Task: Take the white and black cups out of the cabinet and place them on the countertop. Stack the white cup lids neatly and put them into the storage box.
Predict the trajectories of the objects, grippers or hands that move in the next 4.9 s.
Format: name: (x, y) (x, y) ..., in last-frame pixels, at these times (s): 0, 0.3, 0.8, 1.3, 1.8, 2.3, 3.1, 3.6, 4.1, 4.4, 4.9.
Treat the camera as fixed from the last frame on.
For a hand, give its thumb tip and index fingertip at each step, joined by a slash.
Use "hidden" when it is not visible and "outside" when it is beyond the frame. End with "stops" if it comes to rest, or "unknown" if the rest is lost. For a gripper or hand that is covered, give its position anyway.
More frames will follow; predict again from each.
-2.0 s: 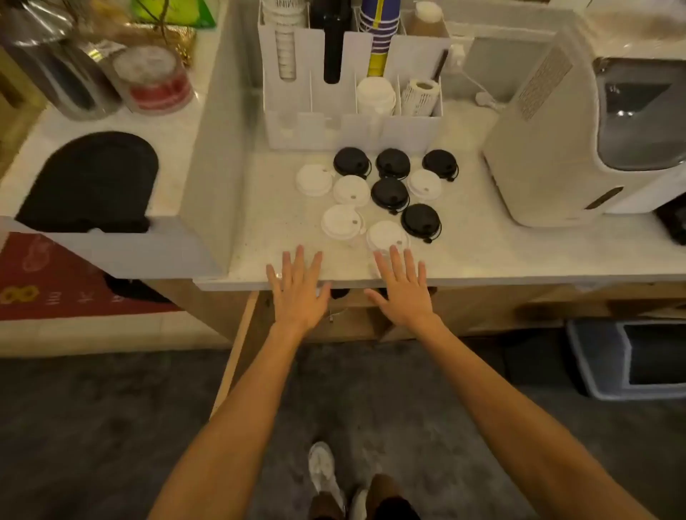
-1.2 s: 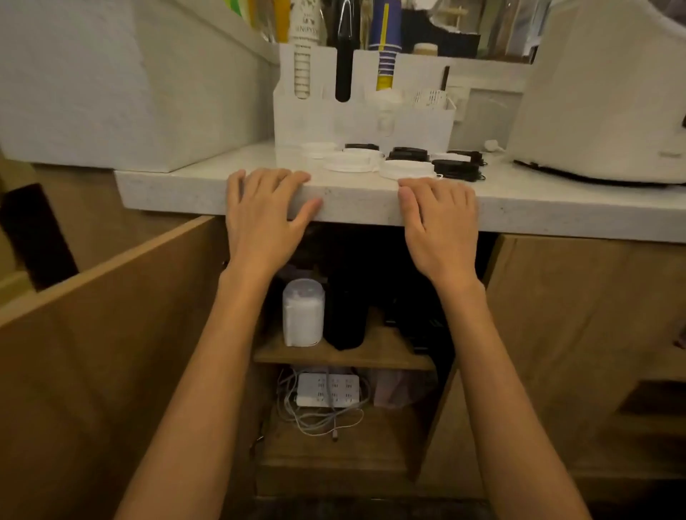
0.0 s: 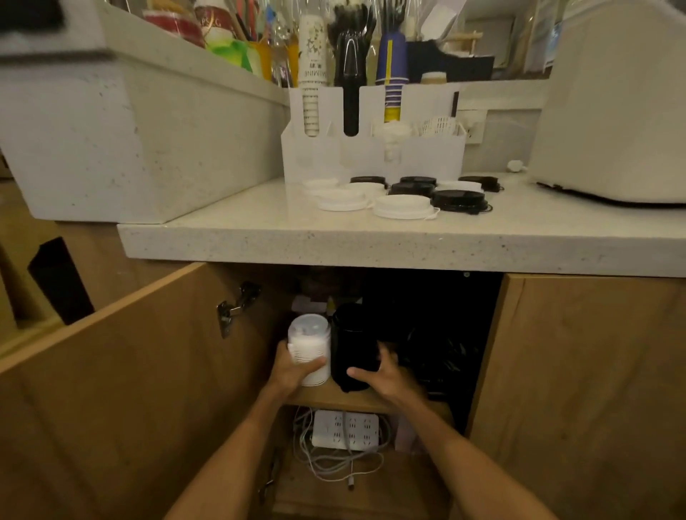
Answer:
stack of white cup lids: (310, 348) (308, 362) (299, 384) (304, 402) (266, 399) (245, 345) outside (487, 124) (540, 170) (566, 151) (577, 157)
stack of black cup lids: (355, 347) (355, 359) (349, 386) (355, 403) (376, 421) (365, 358) outside (662, 57) (563, 145) stops
left hand: (326, 365)/(297, 343) (325, 392)/(286, 355) (323, 415)/(290, 375) (326, 429)/(292, 383) (288, 434)/(252, 374) (269, 386)/(231, 326) outside/(275, 32) (536, 147)/(452, 126) (586, 194)/(506, 172) (616, 171)/(523, 152) (614, 203)/(519, 182)
right hand: (347, 372)/(375, 341) (346, 390)/(380, 348) (332, 422)/(370, 366) (336, 428)/(379, 370) (360, 451)/(403, 374) (351, 398)/(402, 331) outside (644, 81)/(670, 82) (551, 168)/(567, 157) (560, 161)/(580, 163) (620, 123)/(614, 154)

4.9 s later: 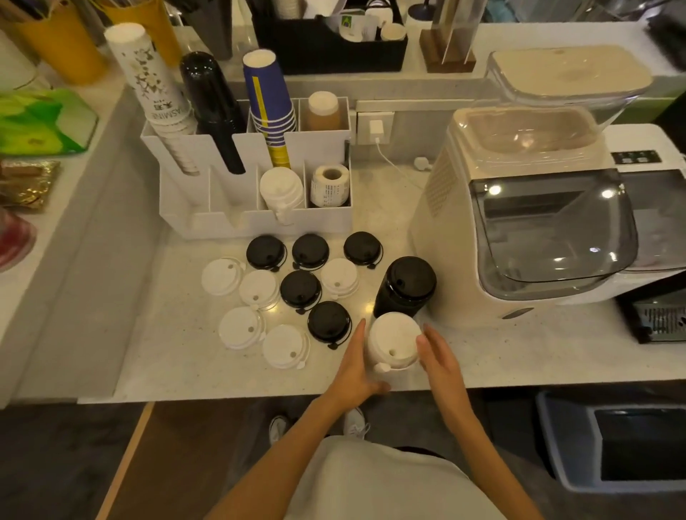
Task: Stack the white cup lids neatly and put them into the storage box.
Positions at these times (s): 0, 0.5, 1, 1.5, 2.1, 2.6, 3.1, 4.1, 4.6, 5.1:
stack of white cup lids: (392, 343) (372, 335) stops
white cup lid: (241, 328) (241, 328) (237, 324) (190, 325) (170, 306) (165, 308) (157, 303) hidden hidden hidden
white cup lid: (222, 277) (222, 277) (222, 277) (222, 277) (222, 277) (214, 278) (163, 296) (173, 287) (174, 297) (165, 299)
white cup lid: (259, 288) (259, 288) (259, 288) (259, 288) (259, 288) (259, 288) (259, 288) (259, 288) (244, 280) (170, 292)
left hand: (399, 383)/(369, 319) (235, 348)/(243, 338) (217, 324)/(218, 317) (165, 302)/(200, 297) (155, 280)/(177, 283) (147, 285)/(169, 286) (124, 275)/(172, 272) (162, 265)/(190, 267) (161, 275)/(189, 277) (144, 259)/(201, 274)
right hand: (416, 341)/(424, 326) (282, 345)/(278, 337) (225, 343)/(254, 317) (169, 348)/(194, 311) (186, 279)/(178, 293) (223, 293)/(211, 259) (144, 309)/(173, 276) (194, 269)/(204, 254) (240, 294)/(252, 263) (170, 309)/(164, 268)

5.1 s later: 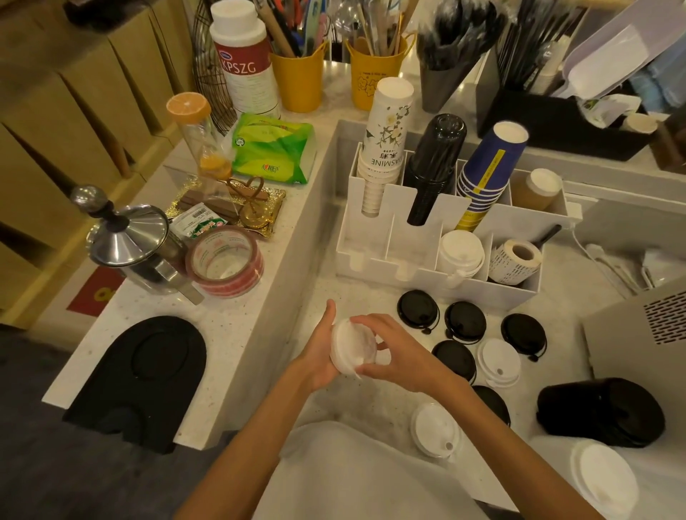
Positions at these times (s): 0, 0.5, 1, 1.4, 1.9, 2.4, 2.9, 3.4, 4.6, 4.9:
white cup lid: (355, 346) (350, 355) (358, 351) (394, 365) (397, 378) (391, 374) hidden hidden hidden hidden
white cup lid: (435, 429) (435, 429) (435, 429) (435, 429) (434, 395) (397, 376) (410, 367) (433, 370) (403, 364) hidden
white cup lid: (498, 361) (498, 361) (498, 361) (498, 361) (498, 361) (498, 361) (498, 361) (498, 361) (416, 367) (392, 374)
left hand: (330, 301)/(372, 327) (340, 297)/(375, 335) (367, 321)/(382, 337) (395, 345)/(398, 349) (369, 328)/(393, 357) (381, 320)/(408, 355) (395, 313)/(424, 348) (433, 333)/(458, 354) (399, 317)/(434, 348) (381, 322)/(413, 353)
right hand: (356, 367)/(352, 318) (360, 375)/(342, 328) (365, 374)/(359, 313) (442, 397)/(437, 373) (423, 409)/(443, 372) (393, 392)/(405, 347) (403, 381)/(418, 338) (426, 390)/(434, 339) (418, 392)/(427, 340) (390, 396)/(401, 343)

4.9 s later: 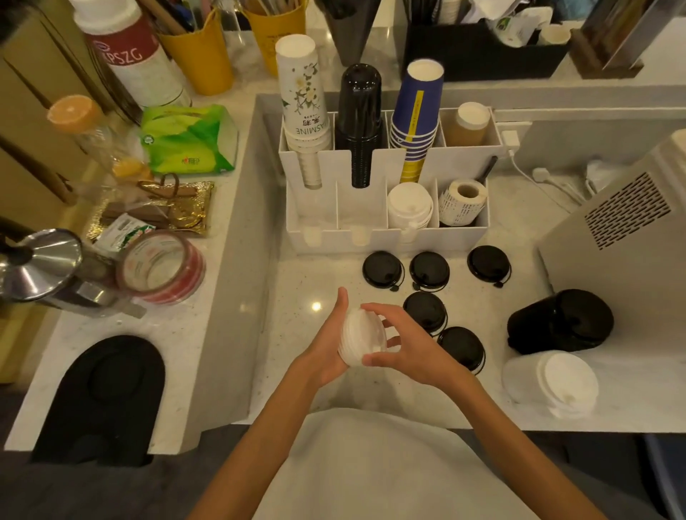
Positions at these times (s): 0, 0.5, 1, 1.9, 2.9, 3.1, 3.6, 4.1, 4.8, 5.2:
stack of white cup lids: (551, 383) (551, 383) (551, 383) (551, 383) (551, 383) (560, 387) (554, 382) (554, 381) (530, 388) (507, 385)
white cup lid: (363, 337) (344, 339) (346, 330) (384, 338) (590, 382) (565, 377) (552, 372) (551, 372) hidden hidden
left hand: (341, 290)/(380, 312) (325, 288)/(365, 313) (333, 308)/(353, 299) (371, 327)/(373, 320) (519, 351)/(508, 351) (539, 361)/(524, 357) (526, 353)/(522, 358) (525, 355)/(536, 365) (502, 362)/(494, 364) (479, 362)/(474, 360)
right hand: (361, 358)/(363, 305) (346, 364)/(336, 308) (367, 328)/(362, 318) (404, 330)/(401, 315) (633, 392)/(607, 375) (604, 385)/(590, 374) (587, 377)/(575, 379) (583, 378)/(583, 371) (568, 385)/(542, 364) (556, 377)/(515, 357)

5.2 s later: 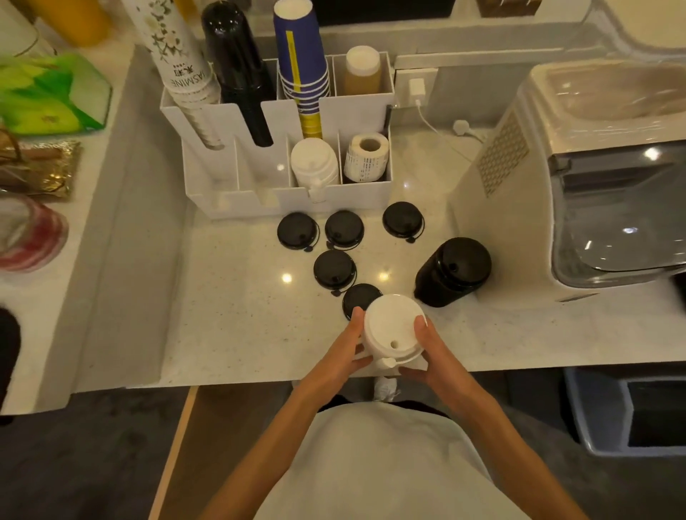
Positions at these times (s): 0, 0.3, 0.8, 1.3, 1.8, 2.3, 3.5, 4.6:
stack of white cup lids: (392, 332) (332, 295) (232, 246) (234, 249) (202, 196) (195, 142) (216, 165) (216, 166)
left hand: (362, 312)/(371, 312) (298, 284)/(318, 274) (200, 232)/(225, 234) (203, 237)/(226, 241) (158, 176)/(191, 182) (152, 108)/(186, 127) (188, 148)/(200, 156) (188, 151)/(201, 175)
right hand: (417, 319)/(405, 306) (350, 281)/(347, 271) (234, 226)/(239, 228) (230, 228)/(242, 232) (201, 170)/(213, 178) (194, 106)/(203, 126) (218, 138)/(228, 141) (216, 139)/(237, 150)

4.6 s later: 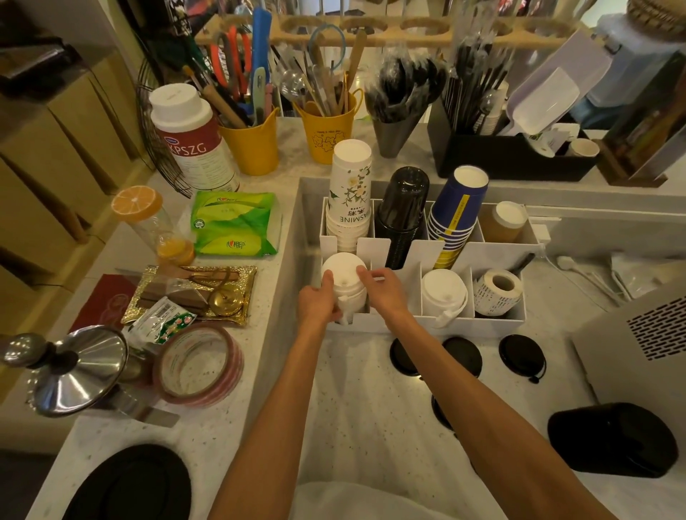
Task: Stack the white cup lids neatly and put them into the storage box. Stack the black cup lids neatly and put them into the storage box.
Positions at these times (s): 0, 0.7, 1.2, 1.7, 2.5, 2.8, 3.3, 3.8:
black cup lid: (404, 357) (404, 357) (404, 357) (404, 357) (404, 357) (404, 357) (412, 357) (422, 417)
left hand: (328, 271)/(327, 291) (325, 270)/(333, 297) (324, 273)/(323, 284) (323, 272)/(332, 280) (389, 396)/(392, 385) (403, 362)/(396, 354) (384, 368)/(385, 371) (415, 387)/(426, 385)
right hand: (361, 266)/(369, 273) (363, 263)/(368, 276) (369, 270)/(369, 276) (372, 269)/(361, 273) (516, 406)/(503, 409) (443, 367)/(449, 353) (402, 368)/(421, 335) (436, 402)/(438, 362)

